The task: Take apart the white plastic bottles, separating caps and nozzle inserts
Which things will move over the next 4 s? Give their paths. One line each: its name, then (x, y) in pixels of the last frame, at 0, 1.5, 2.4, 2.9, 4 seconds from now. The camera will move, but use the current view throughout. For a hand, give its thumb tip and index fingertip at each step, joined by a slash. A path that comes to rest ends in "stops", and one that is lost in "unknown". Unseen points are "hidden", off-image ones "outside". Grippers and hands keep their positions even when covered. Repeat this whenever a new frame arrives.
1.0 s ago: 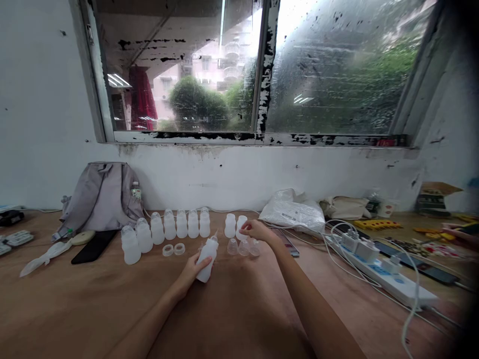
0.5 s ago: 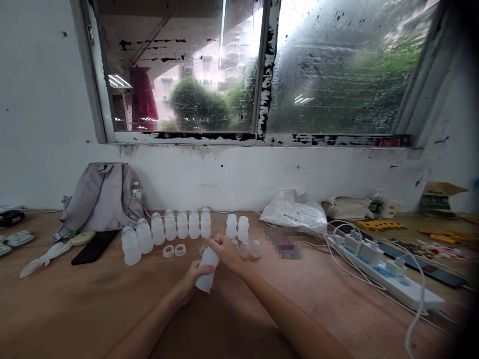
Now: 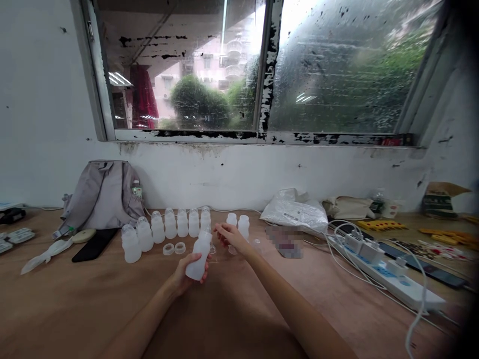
white plastic bottle: (198, 259) (220, 223) stops
white screw ring: (205, 236) (217, 267) (217, 267) (217, 267) (211, 268)
clear nozzle insert: (208, 229) (217, 262) (217, 262) (217, 262) (214, 268)
left hand: (200, 254)/(210, 258) (205, 252)/(199, 242) (211, 262)/(208, 251) (212, 267)/(209, 255) (211, 272)/(216, 262)
right hand: (217, 225)/(216, 233) (222, 215)/(223, 214) (225, 218)/(224, 219) (224, 217)/(223, 214) (216, 272)/(213, 265)

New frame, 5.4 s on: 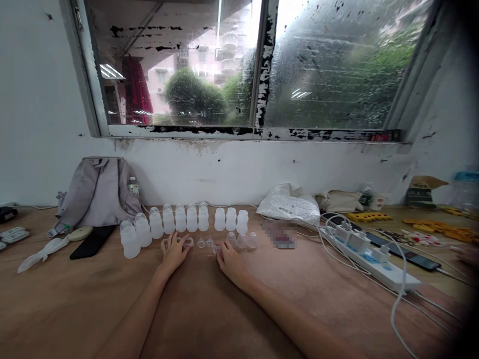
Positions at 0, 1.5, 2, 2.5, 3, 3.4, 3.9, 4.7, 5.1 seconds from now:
white plastic bottle: (203, 219) (203, 219) (205, 224) (213, 253) (200, 243) (202, 243) (203, 244) (218, 261) (219, 268)
clear bottle cap: (203, 206) (203, 206) (214, 216) (232, 241) (256, 240) stops
white screw ring: (203, 211) (203, 211) (211, 218) (227, 245) (206, 230) (209, 231) (210, 232) (229, 251) (234, 257)
clear nozzle insert: hidden hidden hidden (232, 241) (211, 224) (214, 225) (214, 226) hidden hidden
left hand: (190, 245)/(188, 235) (188, 244)/(190, 234) (191, 241)/(192, 229) (211, 257)/(209, 250) (195, 239)/(198, 248) (198, 241)/(200, 249) (199, 242)/(200, 249) (220, 272)/(217, 255) (217, 260)/(222, 275)
right hand: (219, 251)/(216, 246) (206, 215)/(204, 202) (210, 217)/(209, 208) (234, 237)/(232, 235) (259, 246)/(259, 240) (255, 246)/(257, 239) (248, 244)/(254, 238) (229, 242)/(235, 256) (232, 245)/(235, 259)

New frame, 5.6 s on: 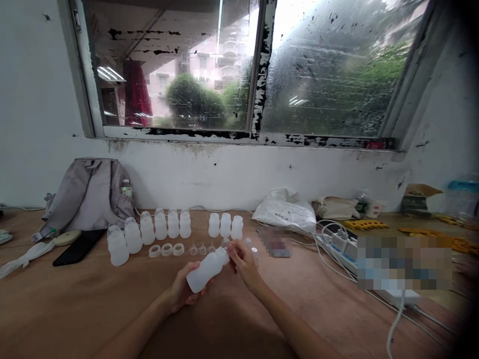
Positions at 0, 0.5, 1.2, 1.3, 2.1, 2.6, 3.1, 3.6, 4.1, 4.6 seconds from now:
white plastic bottle: (205, 272) (207, 270) (206, 265) (205, 264) (202, 226) stops
white screw ring: (222, 256) (222, 253) (231, 248) (231, 251) (231, 267) (231, 265) (227, 264) (214, 268) (213, 271) (215, 273)
clear nozzle insert: (227, 251) (227, 246) (234, 243) (234, 244) (232, 262) (231, 261) (228, 260) (216, 266) (215, 267) (218, 269)
left hand: (198, 259)/(211, 282) (200, 260)/(214, 274) (210, 277)/(208, 263) (209, 276)/(205, 256) (204, 222)/(202, 210) (205, 223)/(201, 209) (218, 269)/(219, 246) (214, 274)/(217, 259) (212, 275)/(217, 263) (216, 278)/(218, 265)
right hand: (230, 245)/(229, 253) (231, 242)/(229, 244) (236, 242)/(234, 241) (235, 245)/(232, 243) (231, 261)/(229, 255) (228, 265)/(230, 258) (225, 262)/(225, 259) (216, 265)/(215, 261) (217, 269)/(215, 265) (222, 273)/(215, 267)

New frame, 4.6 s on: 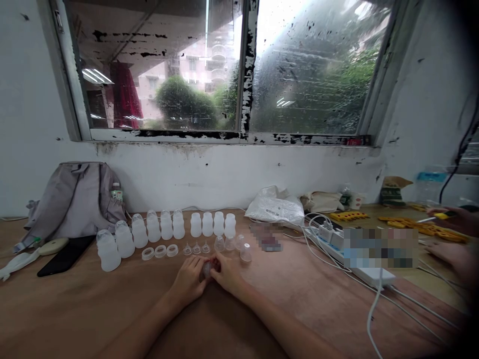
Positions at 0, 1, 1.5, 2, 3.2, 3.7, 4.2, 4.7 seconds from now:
white plastic bottle: (178, 226) (178, 226) (178, 226) (178, 226) (184, 234) (194, 263) (204, 269) (202, 280)
clear bottle cap: (178, 213) (178, 213) (178, 213) (178, 213) (180, 218) (195, 244) (215, 255) (217, 253)
white screw ring: (208, 269) (142, 264) stops
white screw ring: (178, 218) (178, 218) (178, 218) (178, 218) (181, 224) (194, 250) (212, 259) (213, 259)
clear nozzle insert: (212, 266) (188, 257) stops
clear nozzle insert: hidden hidden hidden hidden hidden (195, 243) (206, 247) (217, 252)
left hand: (210, 275)/(212, 262) (148, 267)/(144, 259) (146, 267)/(142, 258) (146, 265)/(142, 255) (185, 225)/(180, 214) (201, 261)/(192, 237) (209, 281)/(209, 258) (212, 277)/(212, 265)
right hand: (216, 270)/(209, 264) (189, 260)/(188, 253) (194, 260)/(189, 255) (208, 259)/(203, 256) (222, 259)/(217, 256) (221, 251)/(216, 251) (216, 253)/(213, 249) (220, 246)/(216, 245)

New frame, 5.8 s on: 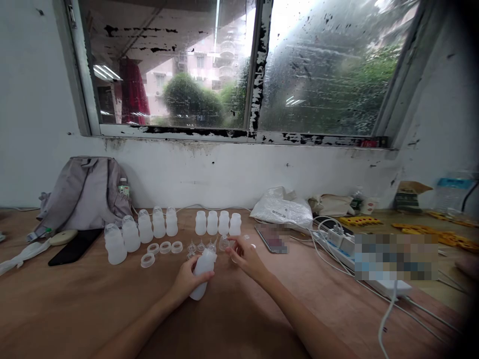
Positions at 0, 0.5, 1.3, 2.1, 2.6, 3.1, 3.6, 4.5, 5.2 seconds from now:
white plastic bottle: (202, 275) (213, 289) (195, 285) (188, 228) (189, 225) stops
white screw ring: (210, 254) (223, 269) (210, 256) (226, 252) (218, 276) (215, 270) (192, 269) (187, 272) (166, 261)
clear nozzle insert: (214, 245) (215, 246) (215, 246) (231, 246) (220, 270) (218, 266) (196, 267) (202, 254) (201, 255)
left hand: (214, 273)/(210, 261) (228, 293)/(223, 283) (194, 265)/(216, 280) (194, 234)/(188, 222) (191, 227)/(187, 218) unknown
right hand: (227, 248)/(226, 241) (218, 255)/(225, 267) (221, 257)/(224, 248) (232, 243)/(228, 245) (219, 269)/(216, 267) (218, 271)/(217, 267) (202, 274)/(195, 267) (203, 258)/(202, 252) (209, 257)/(204, 253)

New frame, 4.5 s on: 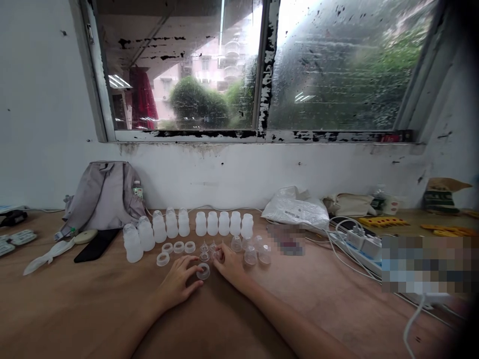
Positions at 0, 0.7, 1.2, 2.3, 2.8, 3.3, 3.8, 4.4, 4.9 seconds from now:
white plastic bottle: (183, 224) (183, 224) (183, 224) (188, 224) (214, 266) (229, 274) (229, 289) (221, 277) (215, 270)
clear bottle cap: (183, 211) (183, 211) (183, 211) (187, 212) (213, 249) (240, 258) (241, 266) (252, 254) (240, 256)
white screw ring: (203, 271) (181, 260) (179, 257) stops
left hand: (199, 281)/(204, 273) (180, 260)/(177, 246) (179, 260)/(180, 250) (191, 216)/(190, 210) (214, 260)/(210, 241) (234, 286)/(234, 256) (238, 283)/(241, 279) (225, 269)/(229, 266) (220, 261)/(219, 256)
right hand: (216, 258)/(215, 252) (222, 257)/(217, 253) (218, 257)/(217, 256) (232, 264)/(228, 268) (235, 259)/(229, 257) (235, 250)/(237, 257) (241, 249)/(249, 262) (250, 238)/(251, 233) (239, 252)/(237, 245)

